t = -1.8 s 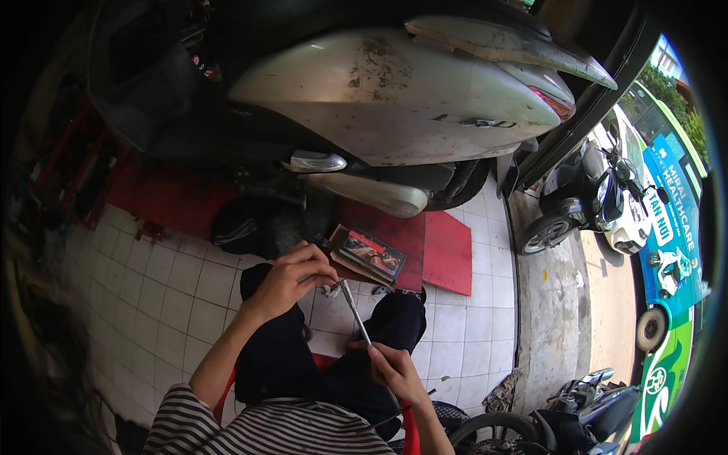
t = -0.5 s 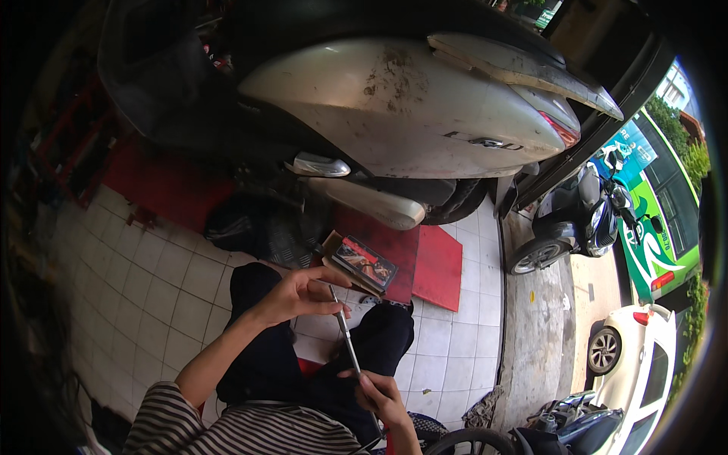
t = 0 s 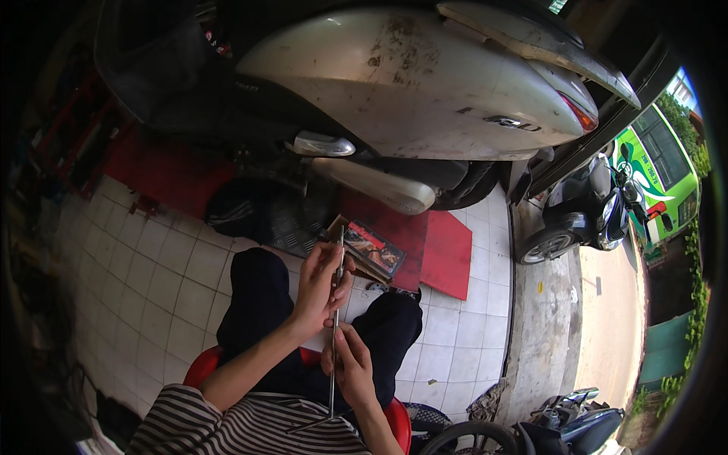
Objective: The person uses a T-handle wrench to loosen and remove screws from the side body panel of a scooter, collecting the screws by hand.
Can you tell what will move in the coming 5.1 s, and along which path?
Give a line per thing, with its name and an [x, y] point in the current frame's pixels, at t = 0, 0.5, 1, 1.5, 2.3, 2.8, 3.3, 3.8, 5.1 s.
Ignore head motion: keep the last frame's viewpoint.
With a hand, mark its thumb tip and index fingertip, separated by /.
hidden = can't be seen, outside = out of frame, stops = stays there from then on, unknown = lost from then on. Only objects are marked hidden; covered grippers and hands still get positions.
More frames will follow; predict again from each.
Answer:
T-handle socket wrench: [336, 324] [323, 281] [331, 239] [329, 233] [327, 222] [330, 221] [337, 216] [334, 212] [334, 202]
left hand: [337, 250]/[342, 253] [334, 197]/[338, 201] [345, 175]/[349, 176] [345, 169]/[352, 171] [346, 166]/[353, 170] [344, 168]/[354, 170] [307, 263]/[313, 261] [308, 253]/[299, 250] [315, 272]/[318, 265]
right hand: [339, 333]/[323, 323] [303, 366]/[301, 349] [313, 316]/[305, 294] [305, 310]/[294, 289] [291, 310]/[281, 285] [299, 298]/[288, 268] [319, 265]/[334, 255] [342, 278]/[359, 265] [324, 248]/[312, 240]

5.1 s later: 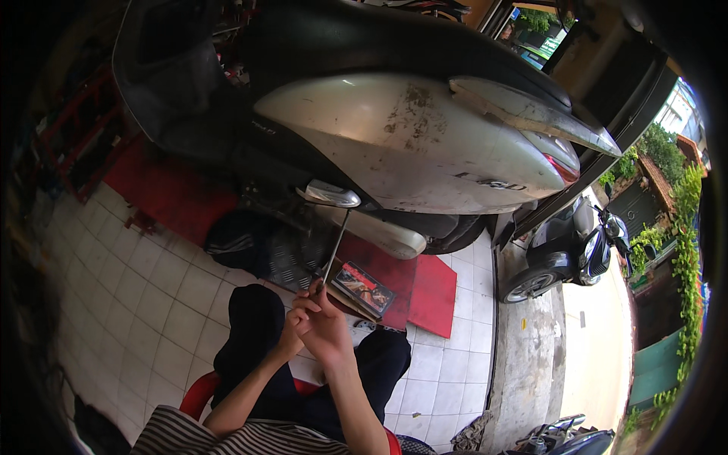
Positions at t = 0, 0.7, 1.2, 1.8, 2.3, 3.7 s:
left hand: [314, 310]/[318, 304] [324, 301]/[330, 279] [327, 311]/[341, 298] [325, 315]/[342, 301] [331, 303]/[318, 285] [328, 303]/[328, 294]
right hand: [327, 290]/[316, 282] [335, 317]/[334, 310] [306, 308]/[306, 304] [349, 317]/[347, 306] [321, 317]/[324, 307] [322, 318]/[324, 311]

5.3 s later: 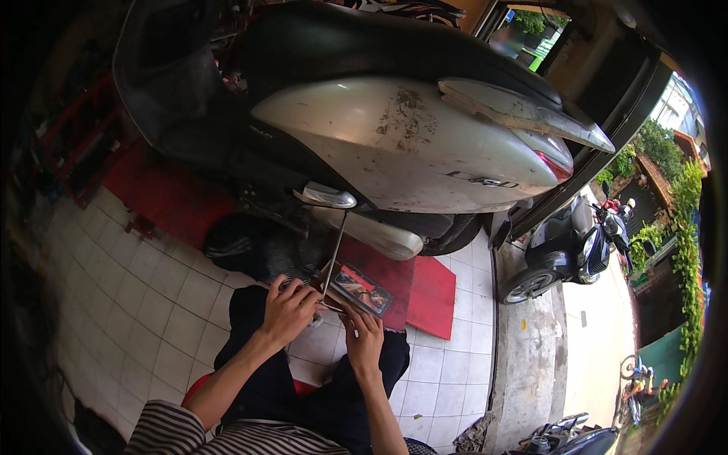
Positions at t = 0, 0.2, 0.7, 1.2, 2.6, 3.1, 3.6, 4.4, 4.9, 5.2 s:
left hand: [322, 308]/[316, 292] [317, 300]/[290, 270] [313, 299]/[320, 287] [317, 310]/[335, 303] [335, 262]/[332, 269] [335, 264]/[326, 269] [328, 271]/[327, 272] [327, 262]/[332, 263] [331, 272]/[334, 274] [332, 269]/[338, 272]
right hand: [346, 318]/[347, 305] [338, 315]/[339, 309] [327, 313]/[330, 300] [334, 278]/[344, 282] [356, 265]/[343, 276] [332, 246]/[336, 260] [330, 248]/[334, 256] [331, 240]/[336, 244] [328, 242]/[338, 250] [336, 238]/[337, 245]

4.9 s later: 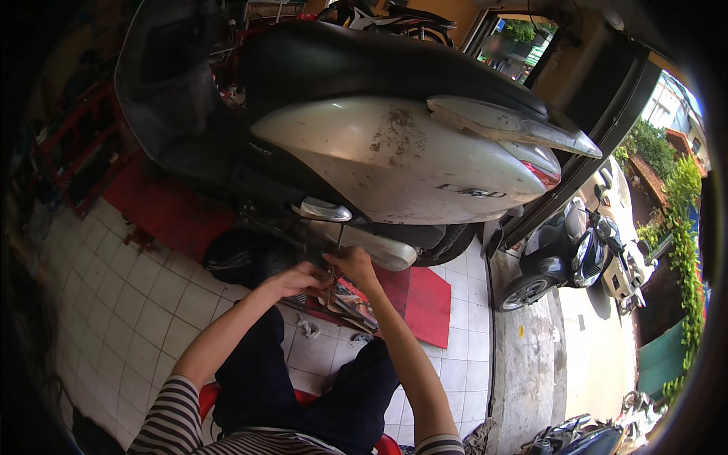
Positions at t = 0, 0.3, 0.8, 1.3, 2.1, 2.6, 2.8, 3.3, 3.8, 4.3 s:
T-handle socket wrench: [336, 264] [335, 263] [337, 263] [330, 264] [332, 270] [335, 270] [327, 267] [329, 267] [329, 267] [333, 331]
left hand: [330, 282]/[333, 285] [331, 279]/[337, 282] [333, 280]/[336, 283] [325, 282]/[329, 283] [331, 282]/[334, 286] [333, 280]/[337, 284] [323, 277]/[326, 282] [325, 280]/[327, 283] [324, 271]/[331, 275] [272, 325]/[312, 342]
right hand: [327, 254]/[337, 261] [335, 250]/[335, 257] [332, 249]/[335, 260] [328, 249]/[336, 258] [331, 246]/[330, 255] [332, 247]/[330, 255] [328, 248]/[332, 258] [332, 243]/[330, 253] [332, 242]/[328, 247] [332, 320]/[328, 329]

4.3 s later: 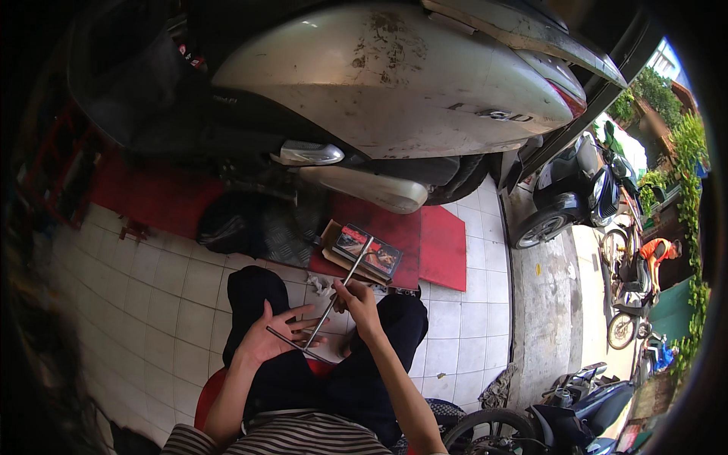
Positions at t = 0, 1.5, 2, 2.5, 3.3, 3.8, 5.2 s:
T-handle socket wrench: [338, 293] [353, 302] [373, 279] [385, 271] [381, 280] [404, 328] [422, 301]
printed cardboard box: [365, 253] [365, 253] [357, 248] [368, 237] [372, 249] [366, 254] [366, 254]
left hand: [266, 300]/[315, 311] [280, 311]/[280, 307] [284, 310]/[285, 305] [341, 271]/[344, 262] [316, 280]/[314, 281] [296, 261]/[294, 270] [326, 263]/[319, 276]
right hand: [336, 281]/[333, 291] [353, 324]/[351, 326] [377, 305]/[378, 305] [395, 298]/[392, 299] [394, 297]/[395, 294] [472, 370]/[460, 370] [502, 305]/[492, 314]

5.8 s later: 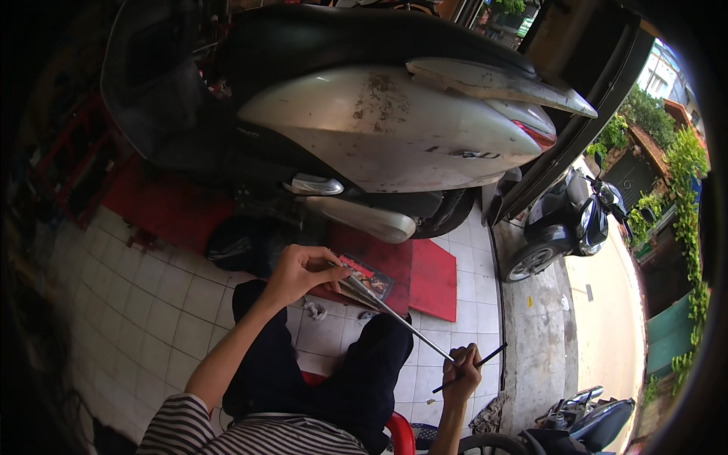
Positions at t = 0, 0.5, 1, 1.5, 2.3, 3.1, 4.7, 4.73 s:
T-handle socket wrench: [404, 322] [405, 321] [387, 336] [335, 343] [298, 287] [294, 245] [304, 262] [306, 262]
small metal screw: [334, 266] [332, 263] [329, 271] [327, 276] [301, 216] hidden hidden hidden
left hand: [347, 273]/[344, 273] [349, 272]/[347, 267] [338, 275]/[337, 265] [328, 285]/[333, 286] [302, 231]/[308, 230] [299, 188]/[308, 191] [296, 186]/[299, 187] [298, 186]/[301, 187]
right hand: [472, 346]/[464, 357] [470, 347]/[469, 356] [445, 364]/[439, 373] [331, 408]/[328, 408] [288, 339]/[294, 335] [291, 281]/[300, 273] [311, 302]/[312, 302] [311, 301]/[312, 302]

